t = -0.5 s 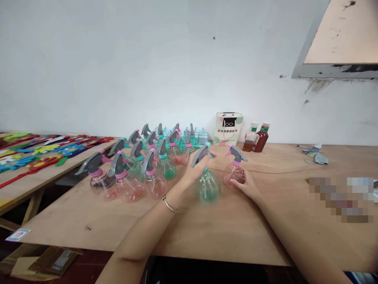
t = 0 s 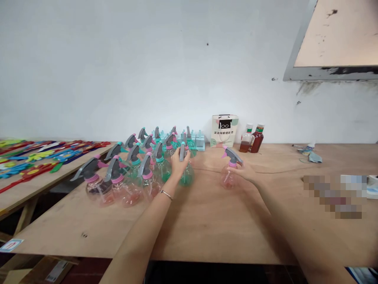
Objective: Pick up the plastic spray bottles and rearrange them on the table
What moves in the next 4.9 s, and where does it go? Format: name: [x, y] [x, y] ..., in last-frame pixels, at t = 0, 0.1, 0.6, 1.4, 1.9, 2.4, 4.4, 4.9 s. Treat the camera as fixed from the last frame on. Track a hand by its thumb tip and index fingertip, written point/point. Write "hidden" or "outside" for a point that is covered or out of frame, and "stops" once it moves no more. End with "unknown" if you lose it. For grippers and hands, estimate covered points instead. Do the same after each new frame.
pink spray bottle with grey trigger: [231, 172] [230, 172] [228, 171] [229, 173] [225, 176] [223, 176] hidden hidden
green spray bottle with teal collar: [185, 169] [185, 168] [185, 167] [184, 167] [191, 170] [193, 171] [196, 171] [197, 172]
left hand: [189, 152]/[188, 151] [189, 152]/[186, 148] [205, 183]/[203, 170] [192, 173]/[174, 162] [199, 181]/[184, 165] [200, 182]/[187, 168] [203, 184]/[191, 167] [203, 185]/[192, 167]
right hand: [227, 168]/[228, 155] [224, 165]/[224, 153] [225, 161]/[219, 154] [226, 155]/[223, 153] [226, 157]/[222, 153] [223, 158]/[218, 155] unknown

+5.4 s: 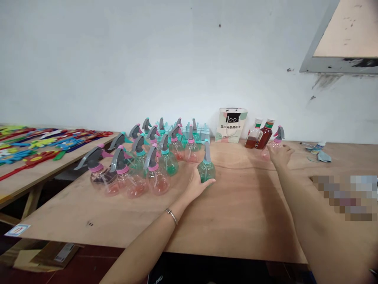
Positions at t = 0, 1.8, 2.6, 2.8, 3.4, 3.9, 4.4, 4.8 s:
green spray bottle with teal collar: [207, 167] [236, 173] [235, 174] [234, 174] [239, 175] [242, 178] [279, 163] [286, 164]
pink spray bottle with grey trigger: [192, 148] hidden [203, 162] stops
right hand: [265, 144]/[276, 143] [232, 151]/[230, 148] [234, 153]/[231, 148] [234, 152]/[230, 147] [238, 152]/[236, 149] [235, 156]/[231, 156] [272, 142]/[273, 143] [285, 147]/[288, 148]

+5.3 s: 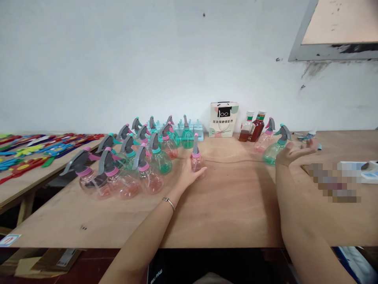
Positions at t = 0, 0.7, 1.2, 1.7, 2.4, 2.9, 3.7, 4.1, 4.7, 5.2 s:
pink spray bottle with grey trigger: [196, 159] [215, 170] [230, 159] [230, 163] [223, 169] [221, 166] [222, 169] [258, 164] [274, 164] [292, 163]
green spray bottle with teal collar: [187, 136] [187, 136] [189, 137] [196, 159] [193, 162] [194, 162] [194, 163] [195, 163] [196, 163] [200, 163]
left hand: [204, 168]/[194, 152] [199, 157]/[197, 154] [195, 134]/[188, 130] [203, 164]/[194, 150] [200, 168]/[191, 154] [201, 168]/[192, 153] [201, 169]/[191, 153] [202, 169]/[192, 153] [202, 169]/[193, 153] [207, 172]/[196, 154]
right hand: [287, 139]/[305, 135] [208, 155]/[205, 149] [225, 138]/[216, 133] [223, 144]/[216, 136] [219, 148]/[212, 142] [221, 146]/[219, 144] [222, 146]/[215, 141] [263, 138]/[259, 133] unknown

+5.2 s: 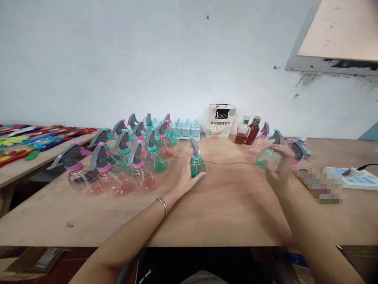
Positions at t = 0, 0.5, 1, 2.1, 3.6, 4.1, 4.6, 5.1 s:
green spray bottle with teal collar: [197, 163] [205, 173] [213, 174] [210, 169] [237, 156] [238, 152] [240, 147] [241, 142]
pink spray bottle with grey trigger: [144, 174] [144, 174] [145, 170] [186, 162] [186, 162] [187, 161] [187, 162] [197, 169]
left hand: [203, 173]/[192, 154] [208, 189]/[201, 163] [159, 172]/[135, 160] [193, 168]/[187, 158] [193, 169]/[186, 157] [193, 169]/[186, 157] [193, 171]/[186, 157] [202, 180]/[195, 161]
right hand: [264, 160]/[273, 149] [200, 159]/[197, 147] [216, 149]/[211, 143] [218, 148]/[215, 145] [239, 141]/[241, 137] unknown

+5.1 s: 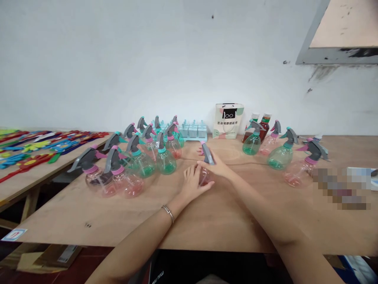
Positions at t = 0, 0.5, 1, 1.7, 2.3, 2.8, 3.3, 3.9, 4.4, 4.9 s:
pink spray bottle with grey trigger: [206, 170] [215, 169] [218, 169] [219, 171] [217, 169] [230, 156] [260, 153] [262, 150] stops
green spray bottle with teal collar: [165, 159] [166, 159] [187, 164] [192, 165] [192, 166] [192, 166] [192, 166] [192, 165] [205, 171] [212, 173]
left hand: [211, 181]/[203, 162] [165, 153]/[139, 145] [191, 166]/[183, 157] [198, 170]/[190, 157] [198, 170]/[190, 157] [198, 170]/[190, 157] [198, 170]/[190, 157] [198, 171]/[189, 156] [211, 183]/[202, 161] [184, 154]/[173, 147]
right hand: [197, 163]/[197, 148] [215, 150]/[210, 148] [221, 149]/[217, 144] [222, 150]/[221, 149] [220, 151]/[217, 149] [231, 139]/[231, 138] [262, 135]/[265, 138] [267, 138]/[278, 132] [196, 162]/[195, 148] [209, 156]/[203, 151]

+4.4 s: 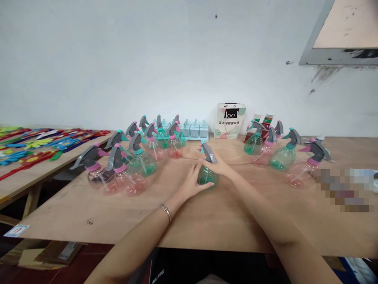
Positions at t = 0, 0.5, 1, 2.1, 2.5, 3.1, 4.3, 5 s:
green spray bottle with teal collar: [207, 171] [214, 173] [217, 175] [221, 169] [221, 169] [267, 160] [276, 165] [276, 165]
pink spray bottle with grey trigger: [175, 144] [175, 145] [187, 147] [192, 164] [192, 164] [195, 165] [212, 179] [216, 172]
left hand: [213, 183]/[204, 161] [185, 153]/[175, 146] [189, 154]/[177, 145] [201, 173]/[192, 160] [200, 174]/[192, 159] [200, 174]/[191, 159] [207, 193]/[206, 171] [181, 128]/[182, 125]
right hand: [198, 162]/[197, 147] [211, 156]/[205, 151] [217, 155]/[213, 150] [227, 149]/[223, 145] [224, 150]/[220, 144] [269, 139]/[268, 144] [199, 167]/[196, 161] [213, 156]/[210, 152]

